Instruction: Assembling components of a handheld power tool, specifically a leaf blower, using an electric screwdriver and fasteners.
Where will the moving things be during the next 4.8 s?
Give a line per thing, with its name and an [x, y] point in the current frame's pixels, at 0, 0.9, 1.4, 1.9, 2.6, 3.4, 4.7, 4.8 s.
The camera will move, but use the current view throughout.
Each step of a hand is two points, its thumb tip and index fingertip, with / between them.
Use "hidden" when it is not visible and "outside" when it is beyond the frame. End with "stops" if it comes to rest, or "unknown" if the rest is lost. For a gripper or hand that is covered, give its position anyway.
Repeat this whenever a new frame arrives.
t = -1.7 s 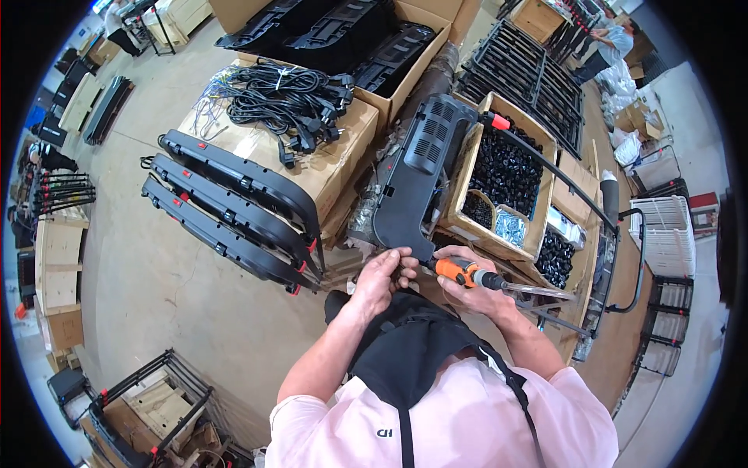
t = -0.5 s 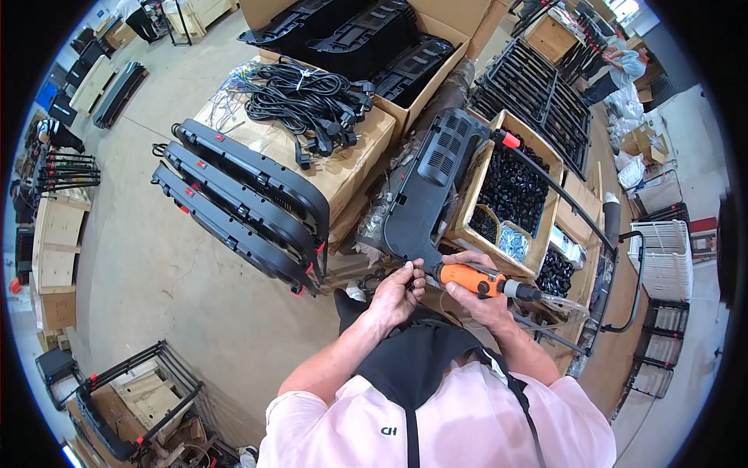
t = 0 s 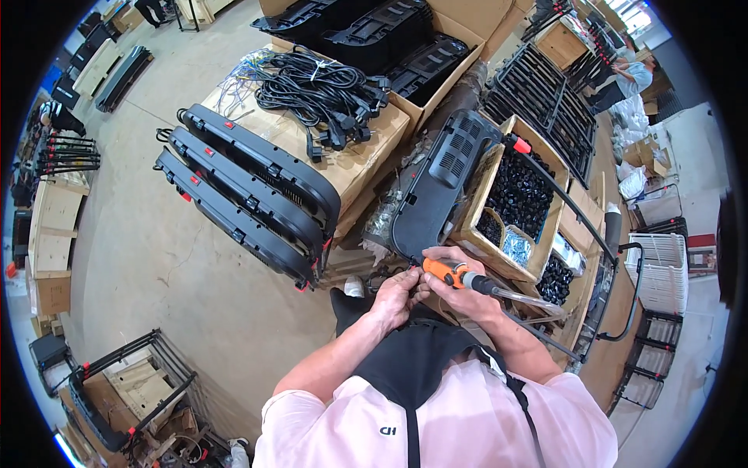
orange powered screwdriver: [450, 274] [473, 260] [464, 232] [440, 209] [437, 207] [550, 198] [528, 124] [527, 124]
handful of small black screws: [413, 290] [408, 265] [415, 253] [413, 270] [399, 263] [476, 211] [487, 176] [488, 170]
left hand: [413, 271]/[423, 272] [403, 243]/[414, 246] [409, 233]/[424, 235] [419, 248]/[431, 252] [398, 238]/[409, 240] [473, 187]/[483, 191] [484, 155]/[491, 161] [484, 151]/[492, 156]
right hand: [431, 277]/[433, 254] [445, 268]/[453, 237] [439, 240]/[449, 210] [417, 218]/[422, 195] [416, 217]/[423, 190] [533, 199]/[535, 177] [515, 129]/[515, 122] [515, 129]/[515, 121]

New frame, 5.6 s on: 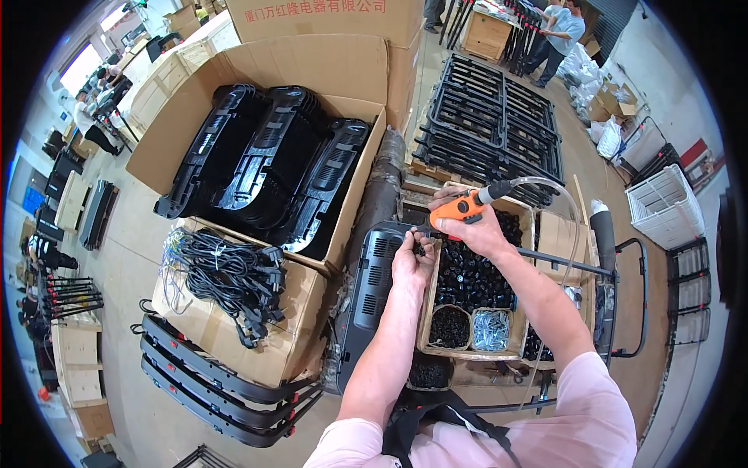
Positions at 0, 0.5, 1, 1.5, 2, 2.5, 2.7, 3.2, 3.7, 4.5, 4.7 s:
orange powered screwdriver: [460, 208] [430, 195] [417, 199] [414, 199] [436, 213] [430, 237] [431, 240] [388, 225] [367, 227] [472, 258] [541, 286]
handful of small black screws: [418, 249] [433, 261] [428, 273] [420, 277] [406, 271] [400, 260] [403, 260] [417, 286] [428, 317] [414, 378] hidden
left hand: [405, 231]/[414, 230] [424, 244]/[435, 241] [418, 255]/[430, 253] [410, 261]/[423, 260] [393, 252]/[404, 251] [382, 241]/[392, 240] [383, 242]/[394, 238] [404, 270]/[416, 268] [419, 300]/[431, 298] [417, 359]/[427, 361] [432, 359]/[433, 362]
right hand: [439, 225]/[440, 195] [414, 210]/[415, 187] [406, 215]/[406, 202] [404, 215]/[403, 196] [418, 228]/[419, 199] [417, 250]/[418, 217] [416, 250]/[419, 219] [380, 238]/[382, 211] [367, 241]/[367, 225] [438, 258]/[445, 228] [501, 282]/[508, 253]

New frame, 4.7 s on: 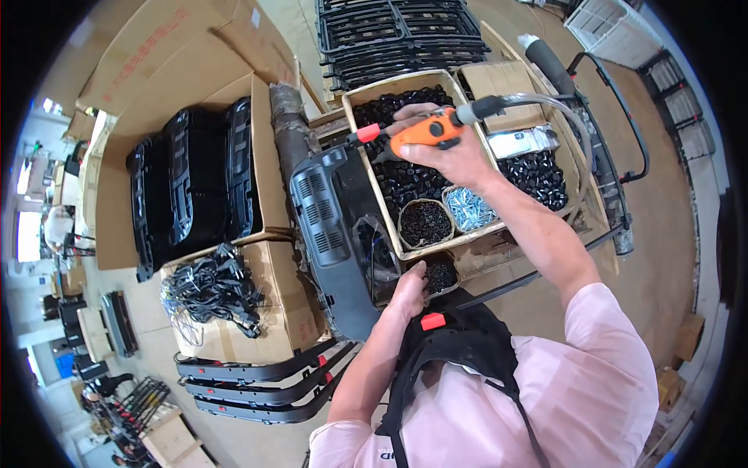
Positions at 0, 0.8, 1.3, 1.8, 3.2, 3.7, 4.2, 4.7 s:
orange powered screwdriver: [432, 130] [558, 178] [532, 164] [460, 160] stops
small black plastic wheel: hidden hidden hidden [419, 227] [412, 255] [425, 250] [421, 251] [417, 260]
silver metal pin: hidden hidden hidden hidden hidden [428, 241] [424, 244] [413, 257]
left hand: [424, 263]/[430, 264] [410, 174]/[396, 160] [402, 182]/[397, 175] [412, 226]/[419, 219] [412, 248]/[420, 242] [418, 250]/[429, 246] [416, 254]/[426, 249] [411, 257]/[423, 254]
right hand: [405, 152]/[400, 121] [531, 198]/[528, 179] [503, 183]/[502, 165] [450, 180]/[453, 171] [469, 185]/[466, 184] [429, 231]/[421, 230] [423, 237]/[416, 236] [419, 254]/[413, 249]

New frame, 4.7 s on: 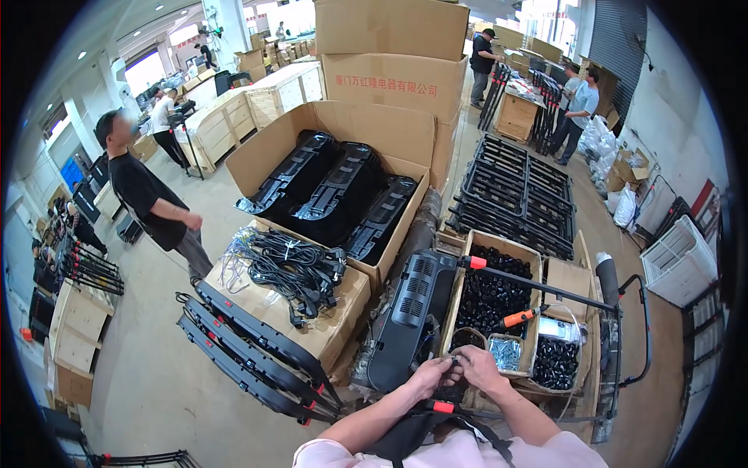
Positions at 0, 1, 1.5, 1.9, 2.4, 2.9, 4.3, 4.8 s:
small black plastic wheel: [453, 363] [430, 364] [388, 339] [383, 337] hidden hidden hidden hidden
small black plastic wheel: hidden [425, 378] [418, 371] [412, 366] [404, 358] [410, 355] [405, 268] hidden
silver metal pin: [455, 357] [428, 362] hidden hidden hidden hidden hidden hidden
silver metal pin: hidden [431, 349] [387, 331] [382, 328] [403, 350] [404, 351] hidden hidden
left hand: [450, 359]/[458, 364] [423, 362]/[433, 365] [410, 383]/[419, 381] [403, 376]/[410, 373] [396, 355]/[405, 358] [401, 350]/[410, 356] [417, 377]/[428, 380] [428, 372]/[436, 374]
right hand: [461, 357]/[458, 352] [432, 370]/[431, 357] [391, 353]/[389, 341] [387, 345]/[386, 337] [411, 346]/[409, 343] [411, 359]/[408, 349] [402, 281]/[405, 271] [469, 345]/[470, 346]

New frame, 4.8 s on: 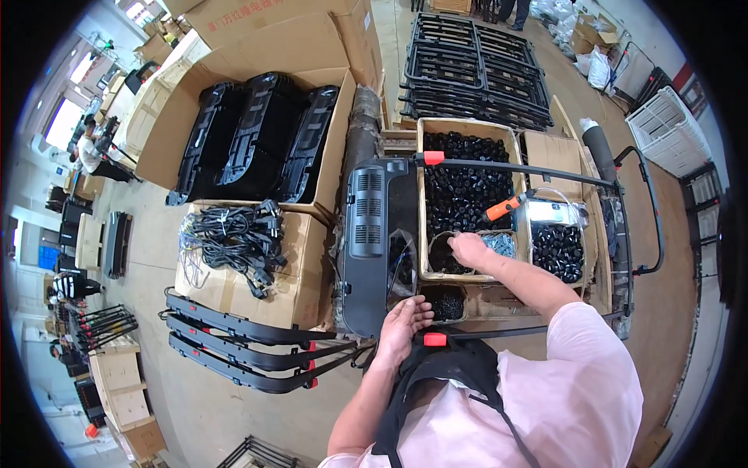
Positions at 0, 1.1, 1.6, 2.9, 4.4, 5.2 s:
orange powered screwdriver: [503, 208] [503, 208] [495, 205] [480, 221] [372, 165] [374, 173]
handful of small black screws: hidden [444, 253] [446, 281] [418, 248] [394, 253] [380, 240]
left hand: [410, 300]/[421, 298] [437, 240]/[446, 239] [445, 263]/[452, 262] [408, 233]/[416, 230] [383, 233]/[393, 228] [364, 224]/[375, 219]
right hand: [454, 249]/[456, 249] [478, 237]/[479, 230] [484, 212]/[492, 207] [463, 230]/[466, 203] [357, 181]/[361, 159] [358, 191]/[361, 165]

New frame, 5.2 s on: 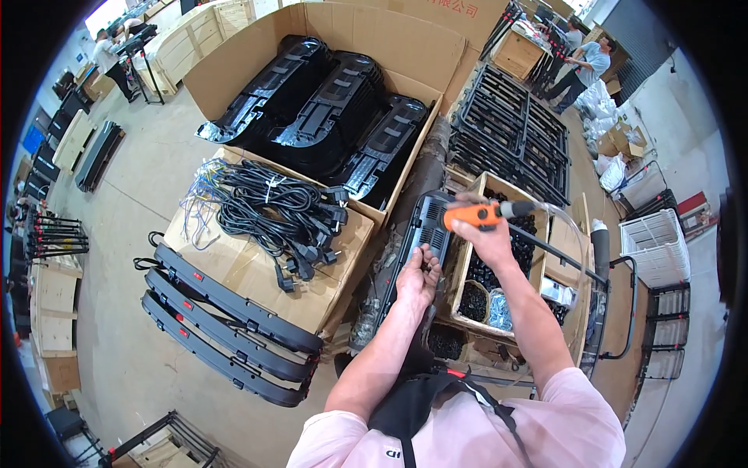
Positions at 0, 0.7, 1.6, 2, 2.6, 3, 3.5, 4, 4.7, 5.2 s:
orange powered screwdriver: [476, 215] [482, 239] [447, 208] [474, 255] [477, 294] [473, 302] [444, 297] [425, 290] [457, 312] [443, 320]
handful of small black screws: [425, 270] [427, 265] [442, 304] [415, 309] [409, 314] [409, 319] [416, 339] [410, 337] [400, 330] [399, 328]
left hand: [415, 250]/[427, 248] [416, 247]/[428, 243] [442, 286]/[451, 285] [409, 288]/[420, 289] [400, 294]/[411, 291] [399, 301]/[412, 296] [412, 322]/[423, 319] [404, 318]/[415, 317] [388, 312]/[399, 312] [389, 315]/[400, 308]
right hand: [453, 224]/[459, 199] [463, 246]/[469, 222] [428, 221]/[431, 209] [455, 263]/[458, 236] [458, 305]/[460, 273] [452, 313]/[455, 281] [424, 308]/[428, 279] [406, 306]/[406, 288] [437, 325]/[439, 292] [424, 332]/[426, 302]

